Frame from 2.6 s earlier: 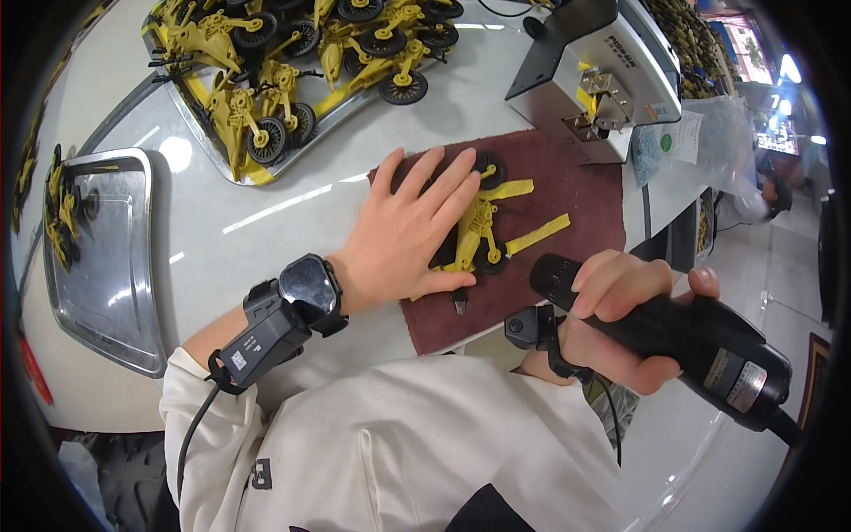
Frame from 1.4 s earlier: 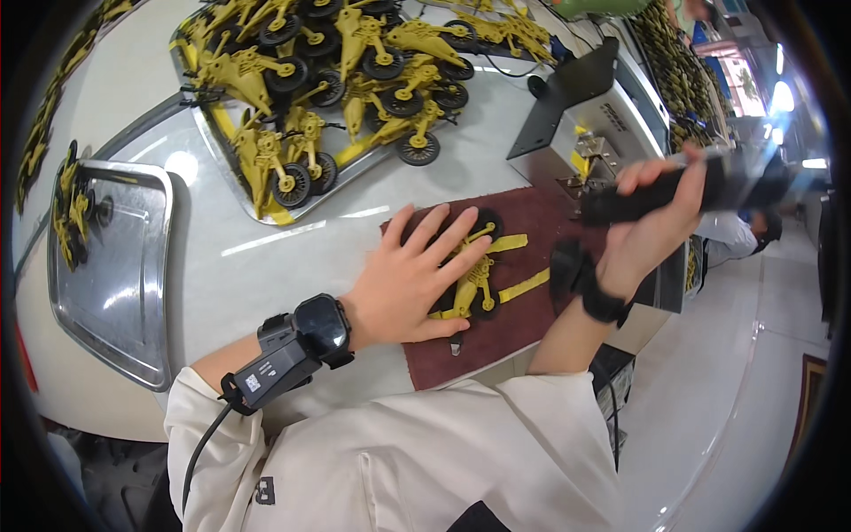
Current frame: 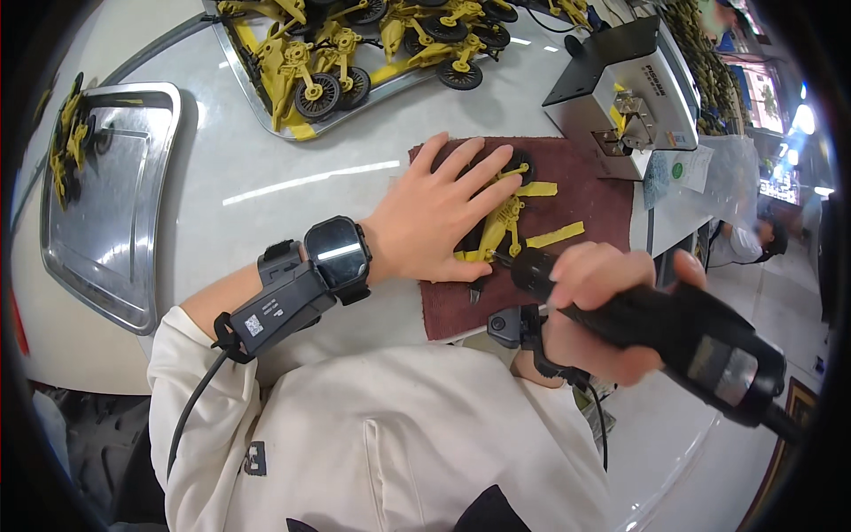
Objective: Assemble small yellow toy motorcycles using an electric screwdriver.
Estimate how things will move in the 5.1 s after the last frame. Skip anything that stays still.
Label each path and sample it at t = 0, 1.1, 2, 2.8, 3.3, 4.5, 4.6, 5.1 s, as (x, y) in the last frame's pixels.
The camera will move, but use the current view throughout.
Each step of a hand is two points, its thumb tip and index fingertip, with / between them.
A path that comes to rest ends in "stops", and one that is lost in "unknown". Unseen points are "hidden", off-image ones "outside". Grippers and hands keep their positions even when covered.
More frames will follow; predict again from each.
black electric screwdriver: (654, 323) (680, 237) (671, 214) (667, 220) (673, 225) (674, 261) stops
yellow toy motorcycle: (500, 219) (55, 128) (57, 209) stops
yellow toy motorcycle: (289, 73) (289, 73) hidden hidden hidden (304, 71) (308, 85) (273, 56)
white and black screw feeder machine: (622, 100) (622, 100) (625, 90) (634, 103) (645, 119) (656, 142) stops
right hand: (633, 383)/(688, 248) (673, 217)/(686, 197) (658, 192)/(675, 182) (662, 195)/(673, 194) (666, 206)/(673, 193) (667, 238)/(691, 234) stops

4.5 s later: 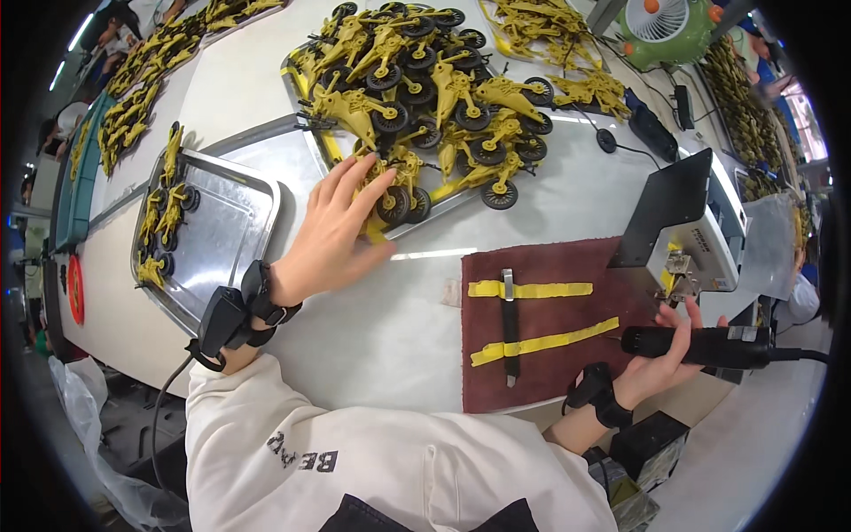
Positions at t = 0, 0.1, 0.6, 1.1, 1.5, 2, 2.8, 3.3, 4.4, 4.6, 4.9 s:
black electric screwdriver: (698, 346) (697, 345) (699, 348) (698, 348) (754, 356) (691, 392) (665, 326) (763, 354) (728, 366) (739, 381) (743, 373)
yellow toy motorcycle: (376, 190) (380, 200) (344, 180) (528, 307) (532, 317) (534, 316) (535, 316) (534, 316) (535, 326) stops
white and black screw feeder machine: (681, 229) (681, 229) (681, 229) (681, 229) (681, 229) (681, 229) (681, 229) (681, 229) (681, 229) (702, 234) (683, 236)
left hand: (386, 248)/(394, 173) (377, 243)/(394, 173) (329, 217)/(351, 185) (522, 365)/(554, 291) (517, 363)/(546, 288) (520, 362)/(539, 274) (517, 361)/(544, 277) (520, 363)/(539, 277) (651, 304)/(696, 244) (694, 249)/(714, 216) (700, 226)/(705, 194)
right hand: (689, 324)/(720, 316) (687, 320)/(717, 312) (692, 324)/(716, 319) (696, 327)/(720, 318) (769, 370)/(784, 327) (700, 432)/(743, 339) (631, 311)/(669, 269) (780, 325)/(793, 311) (759, 381)/(765, 332) (762, 390)/(770, 347) (768, 386)/(775, 343)

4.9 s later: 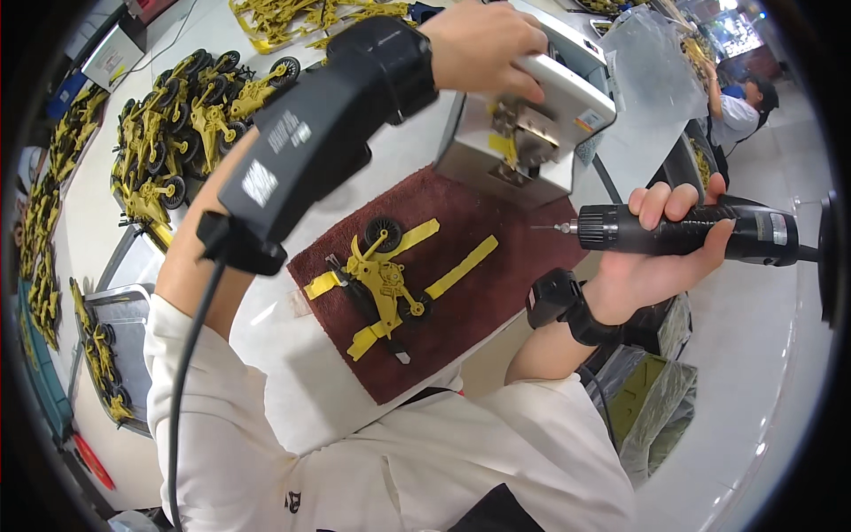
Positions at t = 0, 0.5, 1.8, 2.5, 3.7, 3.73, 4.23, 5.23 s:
black electric screwdriver: (685, 230) (651, 239) (537, 347) (545, 347) (427, 267) (428, 269) (408, 259) (602, 193)
white and black screw feeder machine: (529, 113) (497, 88) stops
left hand: (532, 90)/(522, 54) (481, 262)/(479, 228) (338, 330)/(352, 322) (337, 322)/(350, 319) (398, 328)/(355, 228) (399, 329)/(353, 228) (391, 338)/(364, 236) (397, 335)/(366, 242)
right hand: (732, 232)/(714, 173) (725, 245)/(680, 136) (648, 406)/(634, 237) (652, 405)/(640, 239) (357, 296)/(422, 158) (359, 299)/(429, 160) (349, 273)/(381, 173) (569, 153)/(617, 92)

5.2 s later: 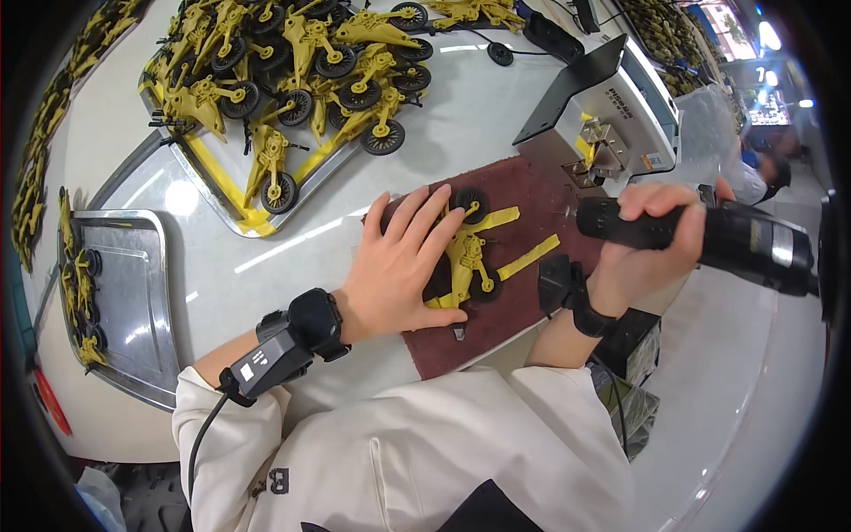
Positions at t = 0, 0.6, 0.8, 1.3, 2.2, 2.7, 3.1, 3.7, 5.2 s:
black electric screwdriver: (694, 233) (697, 175) (669, 260) (619, 176) (627, 190) (611, 164) (612, 174) (715, 157) (645, 335)
left hand: (459, 310)/(460, 211) (460, 312)/(459, 212) (465, 312)/(464, 212) (463, 312)/(462, 213) (463, 307)/(459, 211) (475, 274)/(463, 198) (469, 276)/(474, 213) (467, 316)/(466, 214) (460, 303)/(459, 207)
right hand: (692, 201)/(715, 168) (690, 147)/(700, 117) (685, 272)/(695, 161) (576, 157)/(613, 105) (564, 169)/(609, 114) (551, 149)/(594, 97) (554, 156)/(598, 111) (690, 113)/(723, 113) (666, 358)/(707, 274)

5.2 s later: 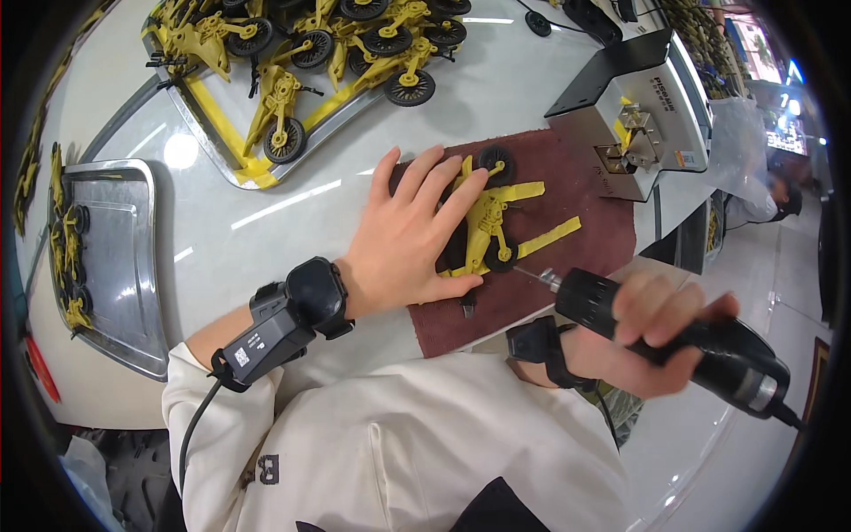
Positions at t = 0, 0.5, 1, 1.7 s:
black electric screwdriver: (672, 335) (634, 272) (631, 268) (625, 257)
yellow toy motorcycle: (483, 222) (475, 210) stops
left hand: (472, 278)/(481, 172) (481, 287)/(465, 260) (472, 287)/(477, 266) (464, 268)/(469, 251)
right hand: (692, 362)/(738, 281) (685, 286)/(686, 184) (668, 279)/(668, 185) (672, 259)/(670, 188)

